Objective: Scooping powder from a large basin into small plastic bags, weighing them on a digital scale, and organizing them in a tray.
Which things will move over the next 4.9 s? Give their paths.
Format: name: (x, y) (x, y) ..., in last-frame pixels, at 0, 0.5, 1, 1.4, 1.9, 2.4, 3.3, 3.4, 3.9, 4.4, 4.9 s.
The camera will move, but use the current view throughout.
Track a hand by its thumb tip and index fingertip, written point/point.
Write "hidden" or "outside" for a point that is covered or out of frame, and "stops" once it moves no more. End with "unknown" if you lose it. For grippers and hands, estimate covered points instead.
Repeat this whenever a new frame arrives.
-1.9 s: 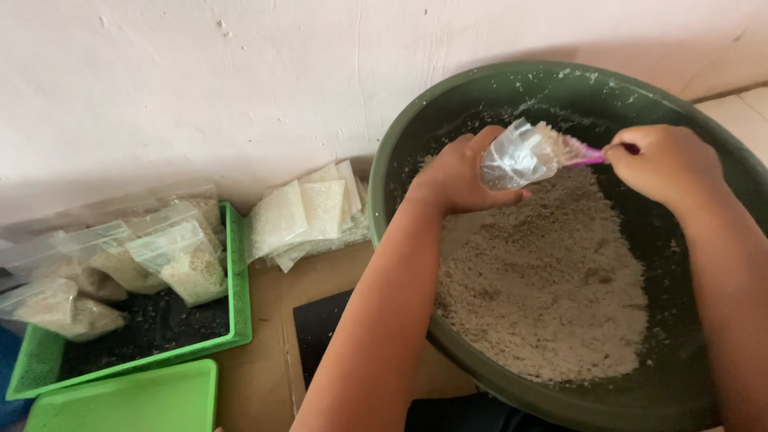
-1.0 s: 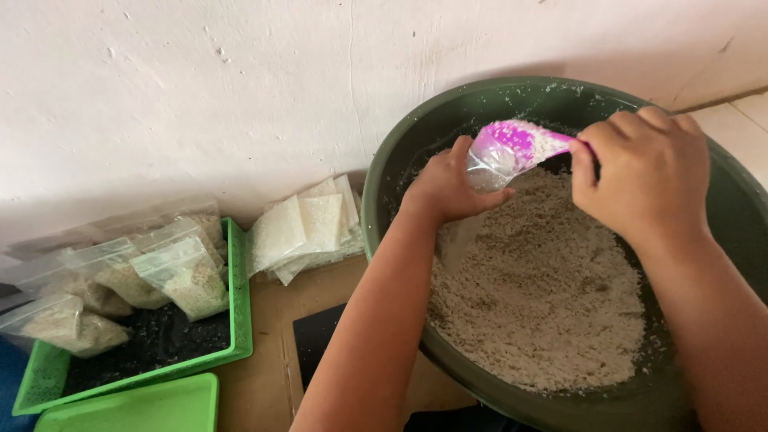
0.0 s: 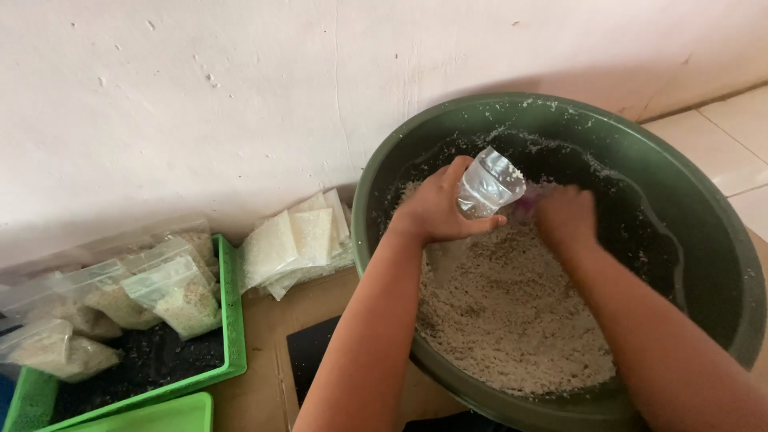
pink plastic scoop: (530, 203) (505, 253) (548, 192) (547, 172) (513, 179) (511, 160) (536, 179) (531, 174) (540, 177) (556, 180) (550, 177)
small clear zip bag: (485, 192) (485, 198) (482, 198) (481, 202) (474, 200) (471, 189) stops
left hand: (502, 225)/(475, 172) (497, 224)/(474, 175) (493, 228)/(462, 175) (489, 234)/(463, 189) (488, 220)/(452, 175) (492, 204)/(445, 167) (486, 218)/(448, 161) (485, 220)/(446, 166) (481, 213)/(435, 170) (483, 211)/(438, 172) (485, 214)/(443, 174)
right hand: (544, 212)/(551, 211) (518, 245)/(518, 249) (573, 186)/(572, 195) (590, 170)/(591, 187) (552, 170)/(556, 192) (552, 162)/(555, 172) (569, 191)/(562, 182) (562, 187)/(557, 180) (573, 188)/(566, 178) (596, 188)/(588, 178) (588, 190)/(581, 180)

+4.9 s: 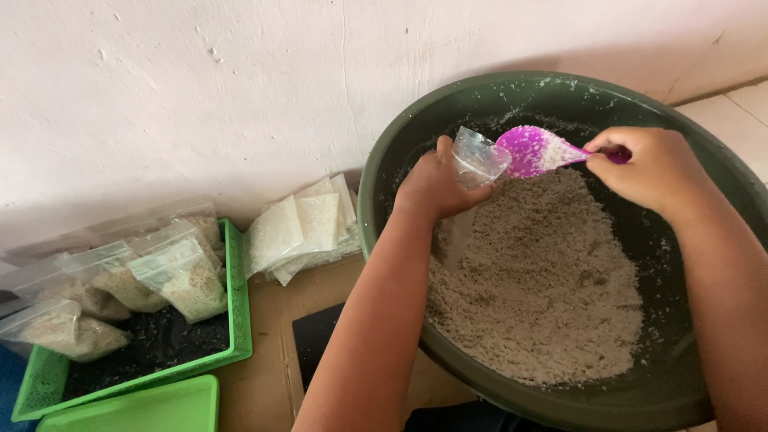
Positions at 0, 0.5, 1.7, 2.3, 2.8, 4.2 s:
pink plastic scoop: (558, 152) (524, 187) (546, 186) (521, 167) (526, 143) (500, 219)
left hand: (490, 191)/(447, 151) (490, 188)/(451, 140) (493, 205)/(462, 156) (487, 206)/(460, 160) (493, 195)/(460, 145) (501, 195)/(473, 138)
right hand: (597, 164)/(590, 155) (559, 190)/(554, 193) (581, 172)/(571, 184) (565, 172)/(563, 185) (569, 144)/(571, 156) (531, 222)/(527, 219)

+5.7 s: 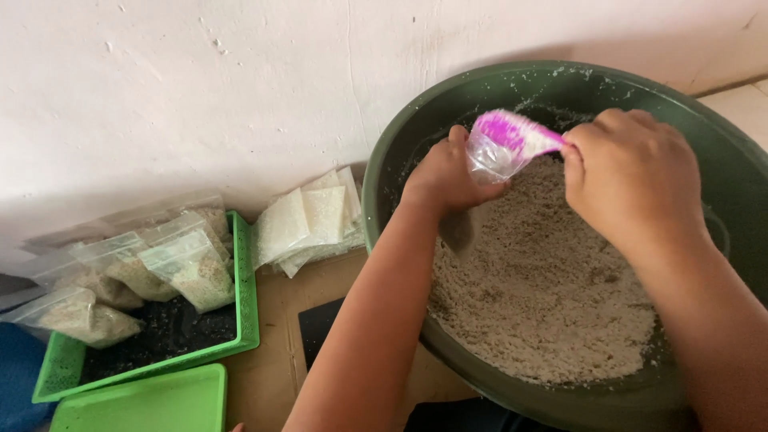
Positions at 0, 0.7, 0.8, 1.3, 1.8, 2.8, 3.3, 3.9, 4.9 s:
pink plastic scoop: (536, 138) (557, 131) (550, 132) (583, 134) (568, 128) (518, 221) (498, 249) (580, 128) (563, 161)
small clear zip bag: (485, 170) (485, 163) (484, 164) (479, 161) (481, 161) (491, 152) (486, 154) (494, 170) (492, 156)
left hand: (502, 190)/(462, 145) (499, 194)/(461, 135) (500, 192)/(458, 140) (494, 181)/(451, 143) (492, 186)/(453, 137) (509, 174)/(476, 117) (500, 173)/(466, 120) (499, 198)/(473, 142) (503, 180)/(478, 117)
right hand: (584, 136)/(584, 147) (597, 143)/(596, 138) (594, 143)/(593, 134) (639, 147)/(633, 135) (615, 142)/(613, 131) (546, 220)/(549, 221) (515, 241)/(515, 244) (633, 136)/(621, 144) (601, 171)/(595, 172)

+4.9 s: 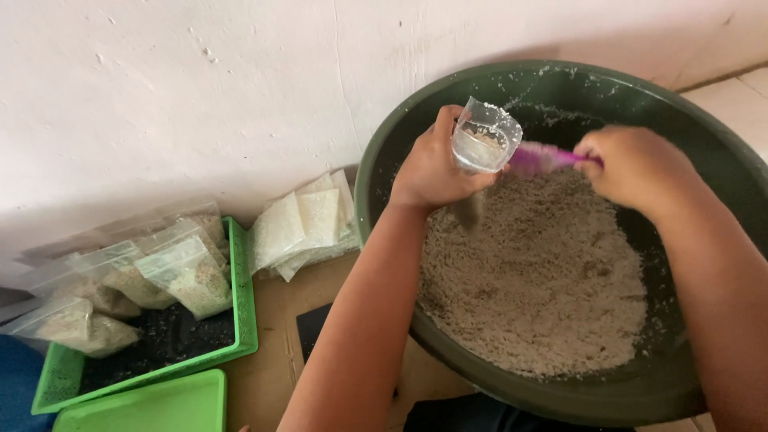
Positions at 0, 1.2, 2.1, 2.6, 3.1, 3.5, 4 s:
pink plastic scoop: (552, 157) (551, 160) (491, 261) (540, 184) (535, 147) (585, 119) (543, 127)
small clear zip bag: (481, 154) (476, 163) (481, 181) (483, 179) (486, 172) (483, 167) (484, 163)
left hand: (493, 177)/(467, 115) (497, 186)/(467, 130) (495, 182)/(480, 133) (491, 211)/(470, 145) (484, 201)/(460, 151) (486, 195)/(463, 131) (487, 191)/(464, 116)
right hand: (589, 166)/(583, 167) (584, 172)/(584, 172) (516, 256)/(517, 257) (566, 180)/(566, 191) (577, 149)/(579, 159) (625, 132)/(629, 141) (590, 140)/(577, 130)

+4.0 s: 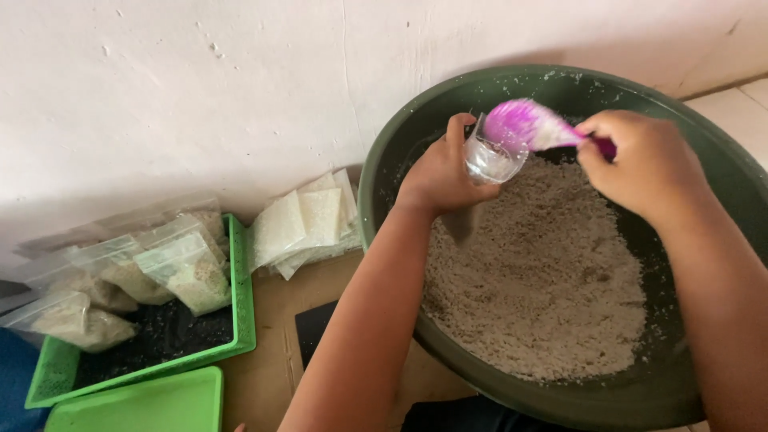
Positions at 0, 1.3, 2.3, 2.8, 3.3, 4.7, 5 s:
pink plastic scoop: (550, 130) (474, 266) (490, 244) stops
small clear zip bag: (488, 166) (470, 152) (489, 175) (505, 184) (481, 195) (555, 237) (410, 399)
left hand: (491, 193)/(470, 118) (493, 163)/(445, 108) (494, 219)/(451, 129) (472, 154)/(478, 138) (455, 176)/(462, 171) outside/(183, 413) outside
right hand: (594, 145)/(582, 134) (483, 267)/(494, 266) (520, 153)/(516, 157) (552, 149)/(544, 150) (516, 174)/(510, 171) (665, 150)/(665, 147) (506, 305)/(505, 312)

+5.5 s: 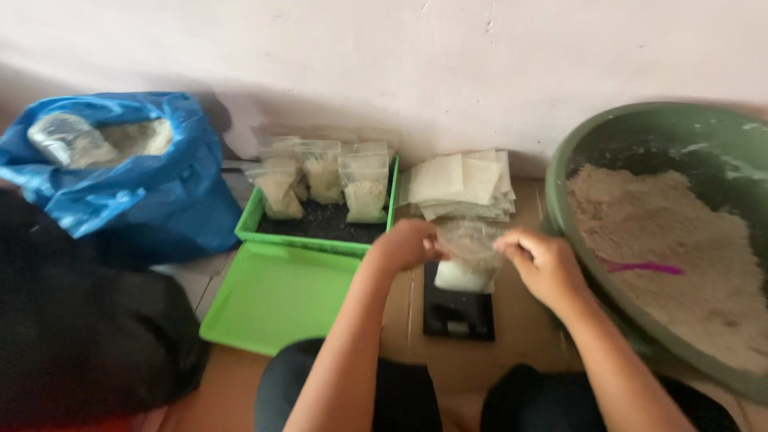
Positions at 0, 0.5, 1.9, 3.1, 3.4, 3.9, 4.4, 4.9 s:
small clear zip bag: (468, 256) (465, 235) (456, 251) (460, 254) (460, 254) (466, 256) stops
left hand: (436, 255)/(433, 249) (447, 239)/(442, 238) (442, 246)/(436, 243) (449, 252)/(442, 248) (456, 255)/(453, 241) (460, 254)/(453, 252) stops
right hand: (506, 251)/(500, 249) (494, 237)/(493, 231) (483, 250)/(478, 246) (481, 258)/(480, 253) stops

